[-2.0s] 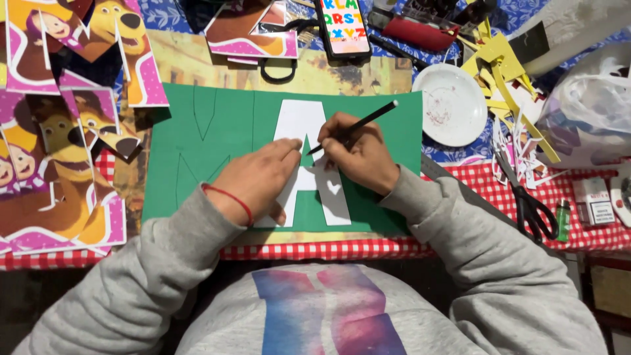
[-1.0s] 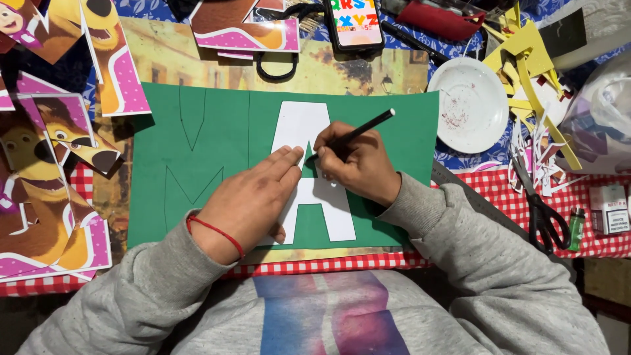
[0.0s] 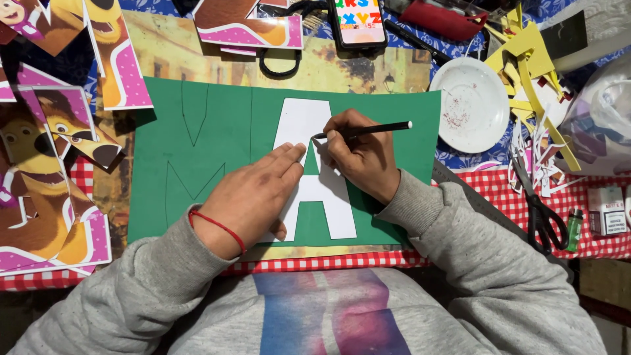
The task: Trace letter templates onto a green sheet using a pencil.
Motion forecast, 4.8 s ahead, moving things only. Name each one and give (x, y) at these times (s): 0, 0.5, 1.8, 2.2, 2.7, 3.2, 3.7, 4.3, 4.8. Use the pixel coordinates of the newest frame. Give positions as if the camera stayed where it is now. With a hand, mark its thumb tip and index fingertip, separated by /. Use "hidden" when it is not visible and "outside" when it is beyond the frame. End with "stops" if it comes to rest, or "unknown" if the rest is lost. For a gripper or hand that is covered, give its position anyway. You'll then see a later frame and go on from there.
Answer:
black pencil: (362, 130) (361, 134) (361, 143) (352, 150) (353, 153) (392, 127) (371, 209) (385, 209) (390, 213)
left hand: (272, 231)/(298, 167) (274, 231)/(296, 169) (272, 232)/(297, 169) (272, 231)/(297, 170) (272, 230)/(296, 170) (274, 227)/(298, 167) (282, 254)/(273, 189) (274, 247)/(258, 189) (261, 181)/(257, 158)
right hand: (331, 131)/(330, 132) (331, 137)/(329, 138) (335, 158)/(332, 161) (323, 164)/(321, 164) (323, 167)/(322, 166) (349, 141)/(343, 139) (333, 224)/(361, 193) (350, 208)/(367, 190) (359, 202)/(368, 182)

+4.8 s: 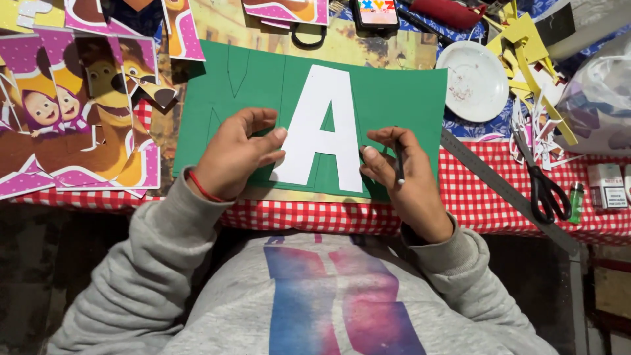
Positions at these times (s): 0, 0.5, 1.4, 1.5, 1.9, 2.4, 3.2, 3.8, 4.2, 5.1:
black pencil: (398, 164) (395, 158) (342, 208) (337, 208) (346, 218) (393, 181) (447, 179) (470, 170) (473, 177) (414, 191)
letter A template: (325, 134) (333, 139) (319, 128) (306, 139) (282, 123) outside outside stops
letter Z template: (282, 9) (282, 9) (282, 9) (282, 9) (282, 9) (282, 9) outside outside (444, 48) (380, 136)
green sheet: (306, 125) (306, 125) (306, 125) (306, 125) (306, 125) (306, 125) (306, 125) (306, 125) (306, 125) (289, 120)
left hand: (280, 132)/(276, 117) (303, 151)/(302, 136) (271, 132)/(299, 128) (258, 125)/(294, 127) (258, 114)/(267, 117) outside (296, 43)/(289, 32) outside (402, 143)/(416, 114) (296, 204)/(309, 165)
right hand: (370, 151)/(378, 137) (362, 162)/(382, 144) (309, 225)/(327, 203) (307, 228)/(323, 208) (320, 229)/(326, 209) (354, 194)/(374, 171) (415, 174)/(432, 163) (443, 161)/(454, 153) (455, 161)/(467, 152) (391, 207)/(399, 180)

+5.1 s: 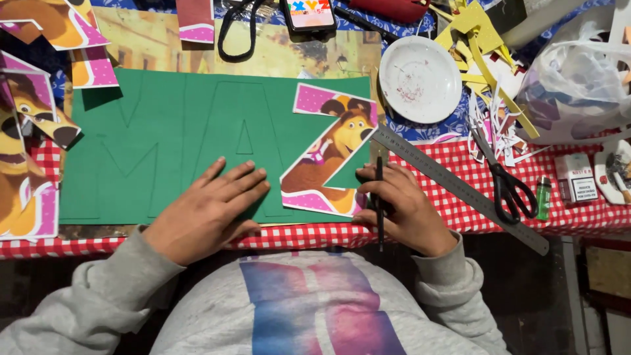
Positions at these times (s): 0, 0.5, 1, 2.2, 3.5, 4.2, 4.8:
black pencil: (380, 200) (371, 220) (389, 212) hidden (477, 143) (350, 219) (390, 215)
letter Z template: (330, 150) (327, 153) (329, 157) (213, 135) (179, 143) (163, 127) (154, 129)
letter F template: (196, 18) (196, 18) (196, 18) (196, 18) (346, 33) (316, 141) (319, 142)
green sheet: (222, 148) (209, 149) stops
left hand: (255, 227)/(266, 184) (255, 228)/(266, 189) (263, 229)/(271, 190) (176, 192)/(229, 154) (187, 189)/(158, 168) (189, 179)/(158, 153) (314, 199)/(309, 139)
right hand: (357, 219)/(363, 190) (353, 230)/(354, 212) (377, 222)/(370, 210) (301, 201)/(314, 195) (424, 145)/(448, 147) (335, 221)/(341, 217) (359, 196)/(370, 205)

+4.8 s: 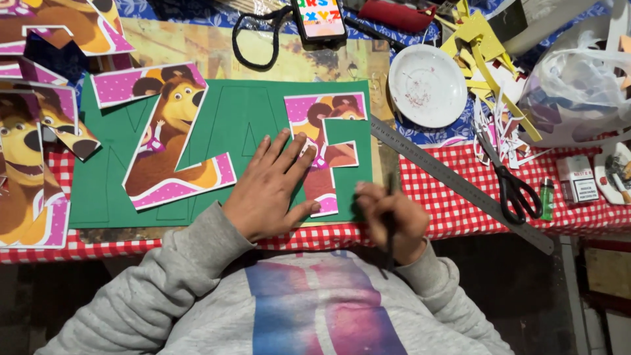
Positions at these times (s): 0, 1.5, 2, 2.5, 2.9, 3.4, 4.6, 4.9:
black pencil: (390, 222) (362, 172) (361, 172) (358, 175) (357, 177) (360, 174) (420, 166) (423, 169)
metal ruler: (458, 183) (458, 183) (458, 183) (458, 183) (458, 183) (458, 183) (430, 161) (435, 154)
left hand: (316, 205)/(311, 147) (309, 205)/(303, 144) (310, 206)/(304, 144) (312, 208)/(308, 144) (321, 207)/(316, 126) (318, 209)/(315, 124) (321, 220)/(319, 132) (322, 219)/(319, 132)
right hand: (360, 203)/(371, 211) (341, 170)/(355, 156) (342, 168)/(353, 156) (339, 171)/(347, 159) (340, 171)/(348, 163) (341, 171)/(352, 154) (404, 151)/(418, 151) (410, 139)/(428, 145)

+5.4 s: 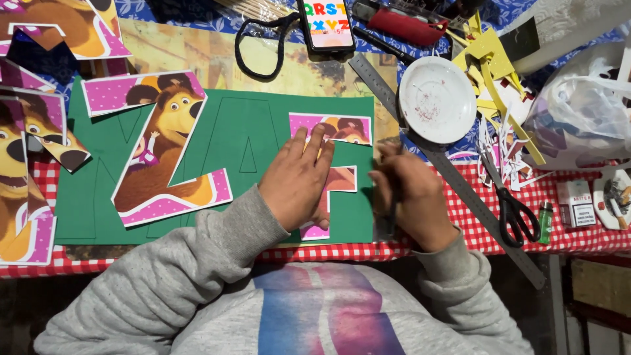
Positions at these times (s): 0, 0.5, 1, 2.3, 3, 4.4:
black pencil: (395, 192) (374, 174) (387, 170) (384, 126) (375, 118) (386, 114)
letter F template: (328, 171) (328, 171) (320, 154) (344, 167) (342, 163) (345, 167)
left hand: (325, 229)/(326, 142) (325, 218)/(325, 139) (323, 207)/(328, 154) (339, 226)/(321, 226) (304, 214)/(290, 143) (297, 216)/(282, 141)
right hand: (378, 167)/(391, 158) (362, 168)/(370, 158) (374, 154)/(383, 147) (357, 125)/(368, 108) (358, 119)/(369, 104) (368, 112)/(375, 108)

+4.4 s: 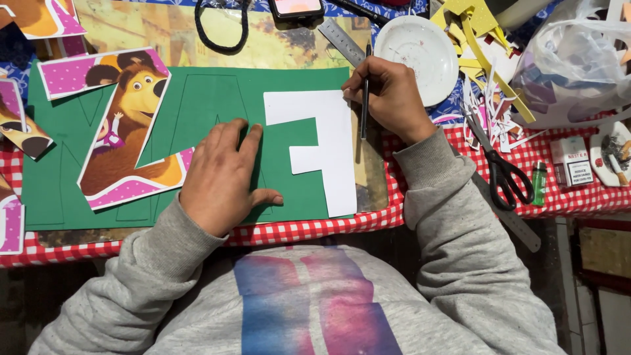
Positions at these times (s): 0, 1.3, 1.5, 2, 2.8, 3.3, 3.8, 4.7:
black pencil: (366, 91) (363, 105) (363, 102) (364, 95) (376, 86) (369, 99) (364, 109) (364, 103)
letter F template: (327, 150) (329, 141) stops
left hand: (279, 203)/(257, 127) (343, 191)/(339, 141) (342, 190)/(339, 141) (345, 194)/(342, 145) stops
right hand: (347, 90)/(353, 85) (349, 87)/(359, 85) (348, 85)/(358, 84) (349, 79)/(358, 81) (360, 73)/(369, 76) (353, 91)/(364, 88) (352, 102)/(361, 98) (349, 96)/(360, 91)

